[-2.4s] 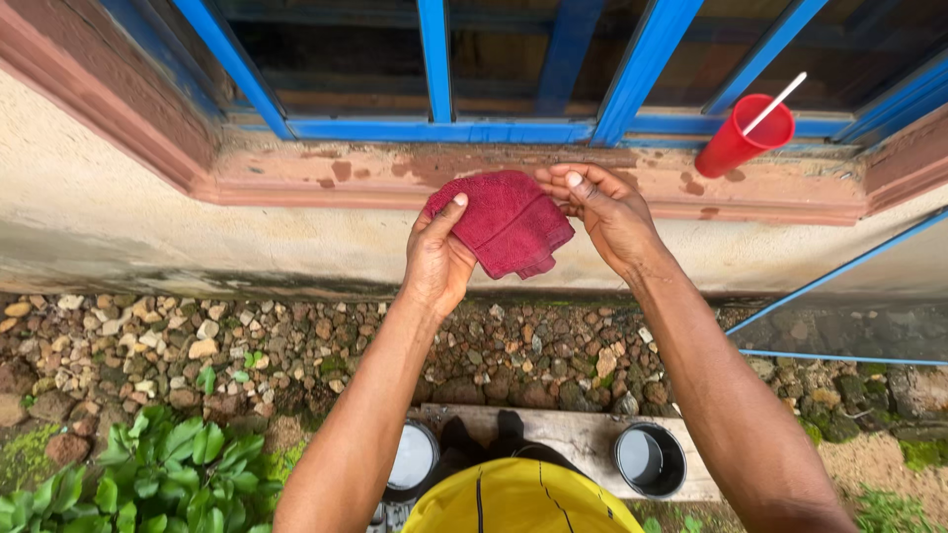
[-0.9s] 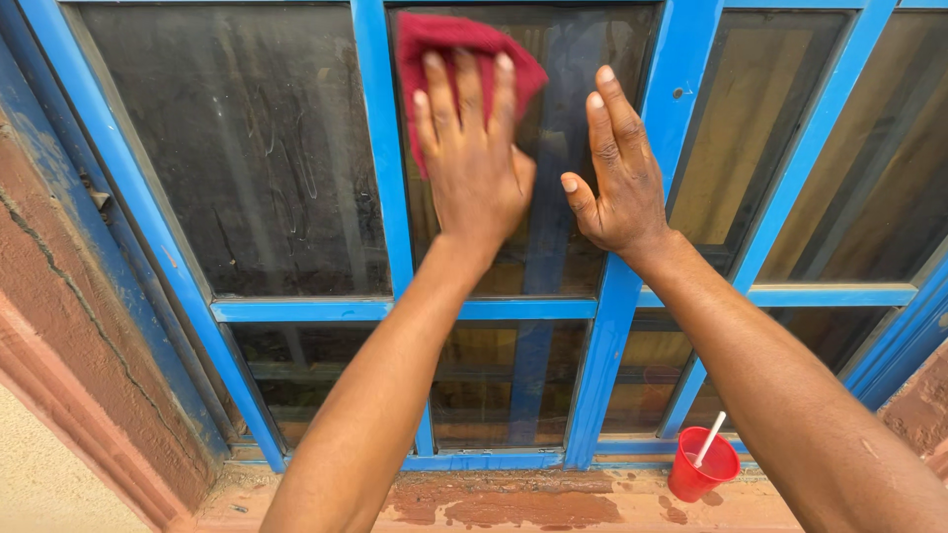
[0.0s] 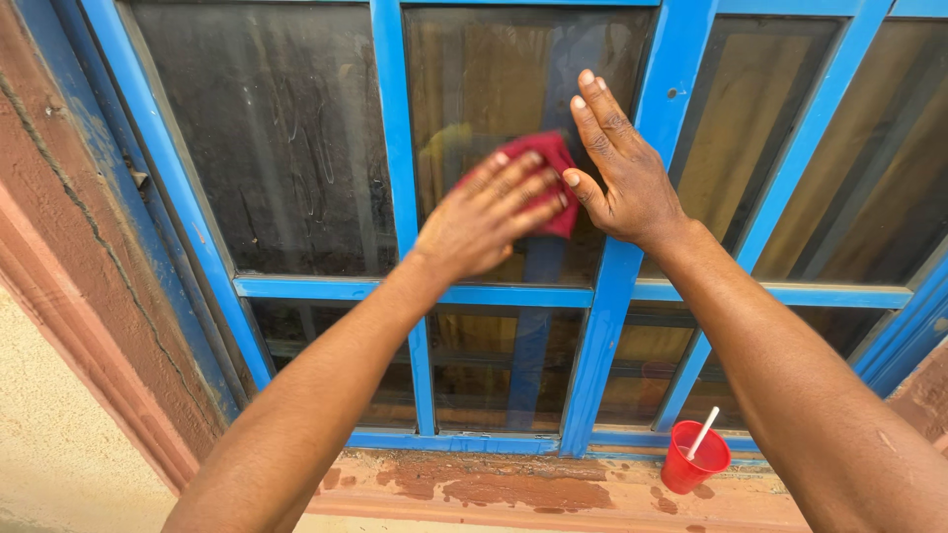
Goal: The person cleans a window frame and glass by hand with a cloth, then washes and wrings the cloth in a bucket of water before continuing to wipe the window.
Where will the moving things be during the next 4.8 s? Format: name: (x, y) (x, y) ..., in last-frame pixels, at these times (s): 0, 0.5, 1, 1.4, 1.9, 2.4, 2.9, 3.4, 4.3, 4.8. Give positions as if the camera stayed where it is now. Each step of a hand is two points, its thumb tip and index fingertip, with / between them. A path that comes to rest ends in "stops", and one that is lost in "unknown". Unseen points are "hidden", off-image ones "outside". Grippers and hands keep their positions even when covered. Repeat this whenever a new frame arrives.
dark red cloth: (530, 184) (516, 105) (500, 151) (514, 241) (533, 98) (516, 77) (562, 243) (681, 14) (406, 14) (412, 99)
left hand: (512, 244)/(567, 193) (527, 203)/(553, 147) (478, 182)/(496, 154) (493, 190)/(475, 130) (462, 167)/(445, 117) (472, 168)/(434, 103) (470, 167)/(444, 106) (466, 170)/(447, 109) (384, 151)/(351, 84) (304, 146)/(313, 96)
right hand: (560, 173)/(573, 98) (524, 144)/(532, 75) (524, 200)/(493, 146) (477, 306)/(503, 237) (518, 133)/(553, 74) (521, 88)/(483, 40) (552, 269)/(576, 220) (642, 44)/outside (385, 77)/outside (397, 147)/(383, 98)

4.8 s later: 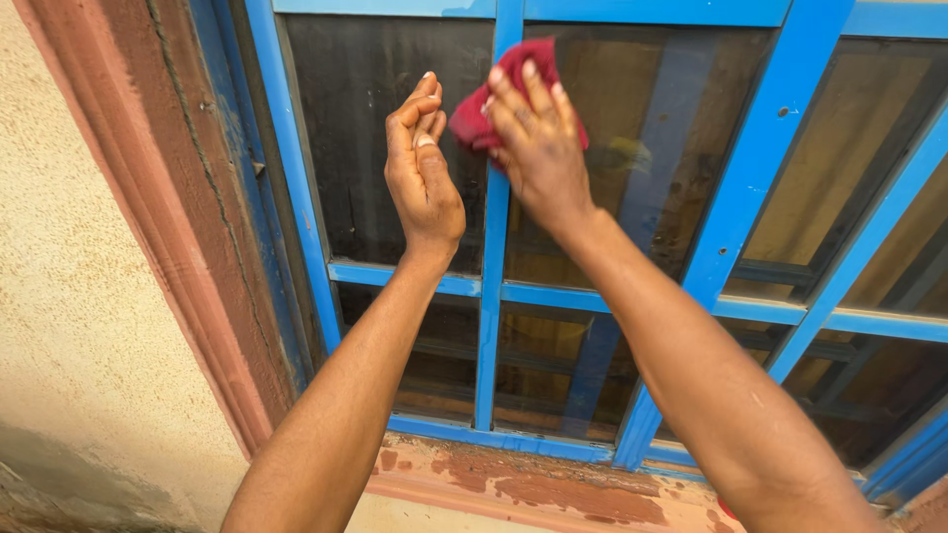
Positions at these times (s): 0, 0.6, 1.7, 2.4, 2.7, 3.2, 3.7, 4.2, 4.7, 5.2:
dark red cloth: (515, 104) (518, 5) (619, 187) (642, 260) (649, 234) (648, 211) (559, 287) (696, 231) (737, 189) (759, 113)
left hand: (422, 141)/(437, 97) (401, 185)/(419, 149) (529, 210)/(539, 157) (530, 211)/(542, 156) (532, 210)/(543, 155) (522, 204)/(528, 150) (521, 218)/(534, 158) (519, 210)/(531, 162) (520, 214)/(530, 161) (490, 100)/(484, 30)
right hand: (494, 147)/(489, 101) (527, 50)/outside (593, 246)/(608, 197) (622, 298)/(631, 269) (615, 253)/(632, 225) (599, 251)/(605, 208) (525, 327)/(522, 297) (687, 238)/(684, 213) (671, 220)/(677, 177) (671, 132)/(738, 57)

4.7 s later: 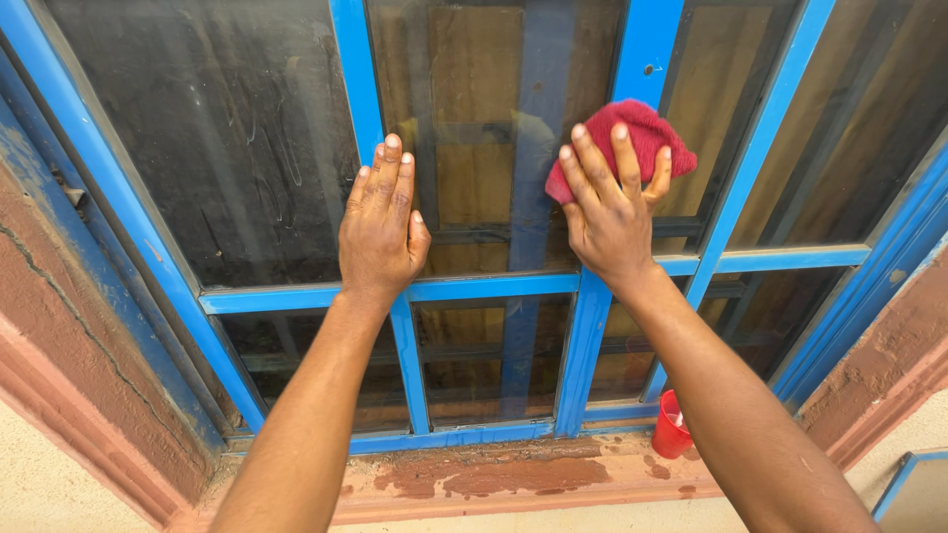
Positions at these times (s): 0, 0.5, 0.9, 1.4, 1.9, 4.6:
dark red cloth: (621, 152) (624, 73) (642, 103) (616, 202) (634, 32) (470, 3)
left hand: (410, 212)/(406, 154) (338, 91)/(310, 9) (198, 105)/(302, 57) (248, 195)/(345, 164) (263, 200)/(345, 168) (235, 99)/(302, 53)
right hand: (566, 193)/(562, 149) (546, 102)/(593, 14) (588, 116)/(605, 90) (582, 246)/(577, 202) (602, 67)/outside outside

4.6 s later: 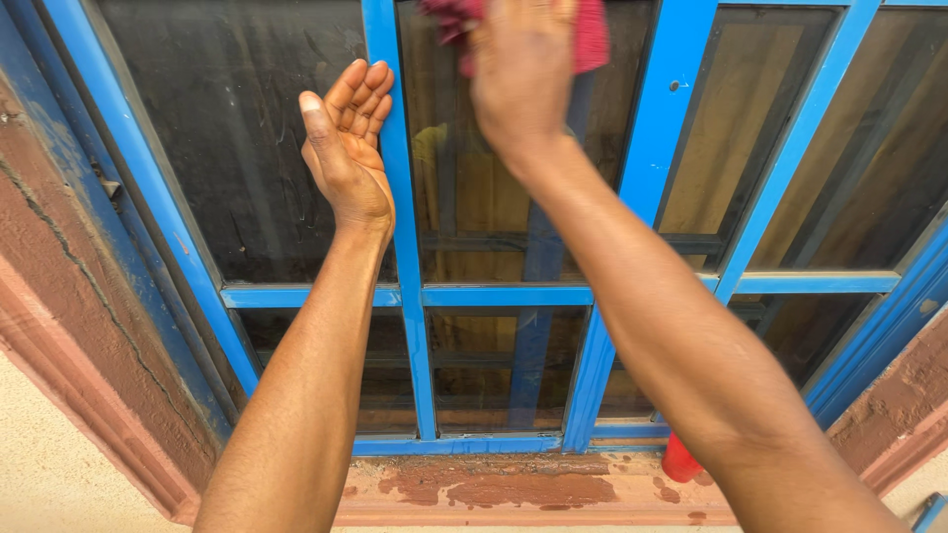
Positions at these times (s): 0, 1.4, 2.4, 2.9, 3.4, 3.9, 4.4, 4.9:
dark red cloth: (521, 30) (610, 9) (522, 78) outside (416, 0) (388, 11) (515, 19) outside
left hand: (306, 106)/(364, 67) (326, 98)/(374, 69) (342, 108)/(378, 72) (360, 110)/(385, 71) (359, 112)/(385, 72) (364, 116)/(361, 68) (367, 117)/(370, 68) (379, 118)/(381, 72)
right hand: (474, 19)/outside (606, 37)/outside (527, 110)/(491, 80) outside unknown

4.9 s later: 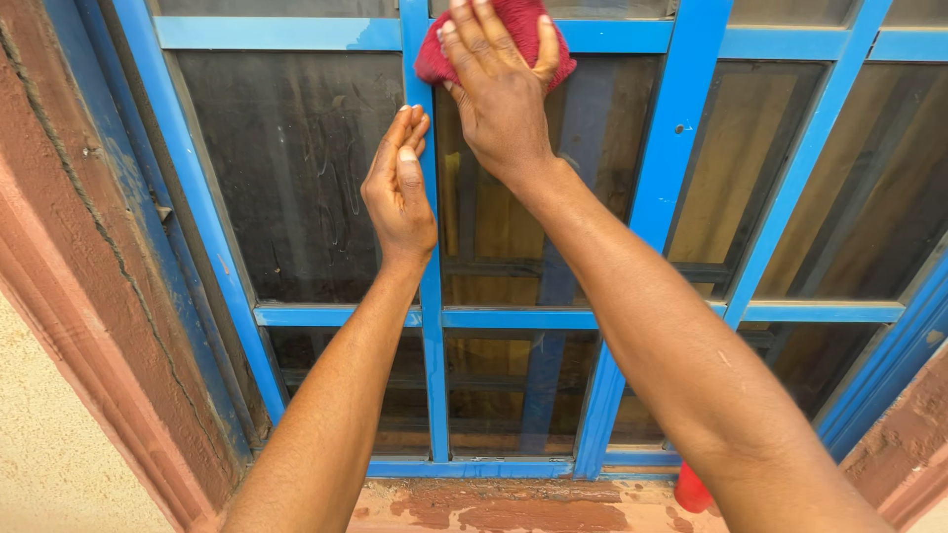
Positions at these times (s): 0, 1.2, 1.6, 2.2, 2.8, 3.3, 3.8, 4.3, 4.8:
dark red cloth: (496, 41) (623, 224) (650, 66) (605, 295) (434, 195) (423, 256) (455, 235) (420, 88) (575, 286)
left hand: (405, 147)/(406, 106) (408, 148)/(406, 109) (412, 147)/(408, 107) (391, 140)/(398, 103) (297, 220)/(337, 211) (281, 198)/(316, 191) (452, 226)/(439, 195) (424, 95)/(360, 50) (571, 300)/(604, 277)
right hand: (465, 74)/(458, 25) (603, 231)/(588, 205) (645, 93)/(638, 48) (587, 321)/(575, 289) (452, 204)/(441, 167) (403, 286)/(379, 270) (477, 183)/(453, 170) (604, 122)/(607, 85) (657, 108)/(629, 84)

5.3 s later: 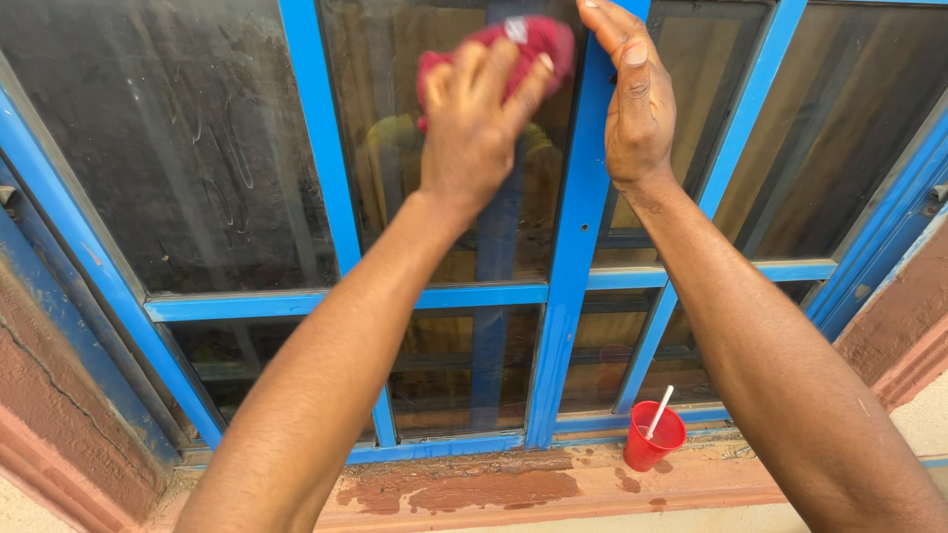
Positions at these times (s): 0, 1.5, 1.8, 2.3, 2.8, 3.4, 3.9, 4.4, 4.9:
dark red cloth: (496, 67) (526, 189) (485, 43) (442, 23) (522, 127) outside (600, 84) (609, 5) (563, 213)
left hand: (515, 108)/(545, 58) (520, 217)/(554, 202) (458, 79)/(502, 36) (423, 76)/(461, 25) (505, 142)/(547, 101) (419, 15)/outside (588, 168)/(635, 145) (604, 142)/(633, 77) (554, 277)/(567, 266)
right hand: (638, 51)/(581, 12) (536, 164)/(558, 51) (544, 134)/(577, 41) (554, 117)/(583, 27) (593, 113)/(591, 23) (598, 101)/(592, 26) (697, 24)/(676, 4) (685, 47)/(683, 2) (591, 84)/(605, 20)

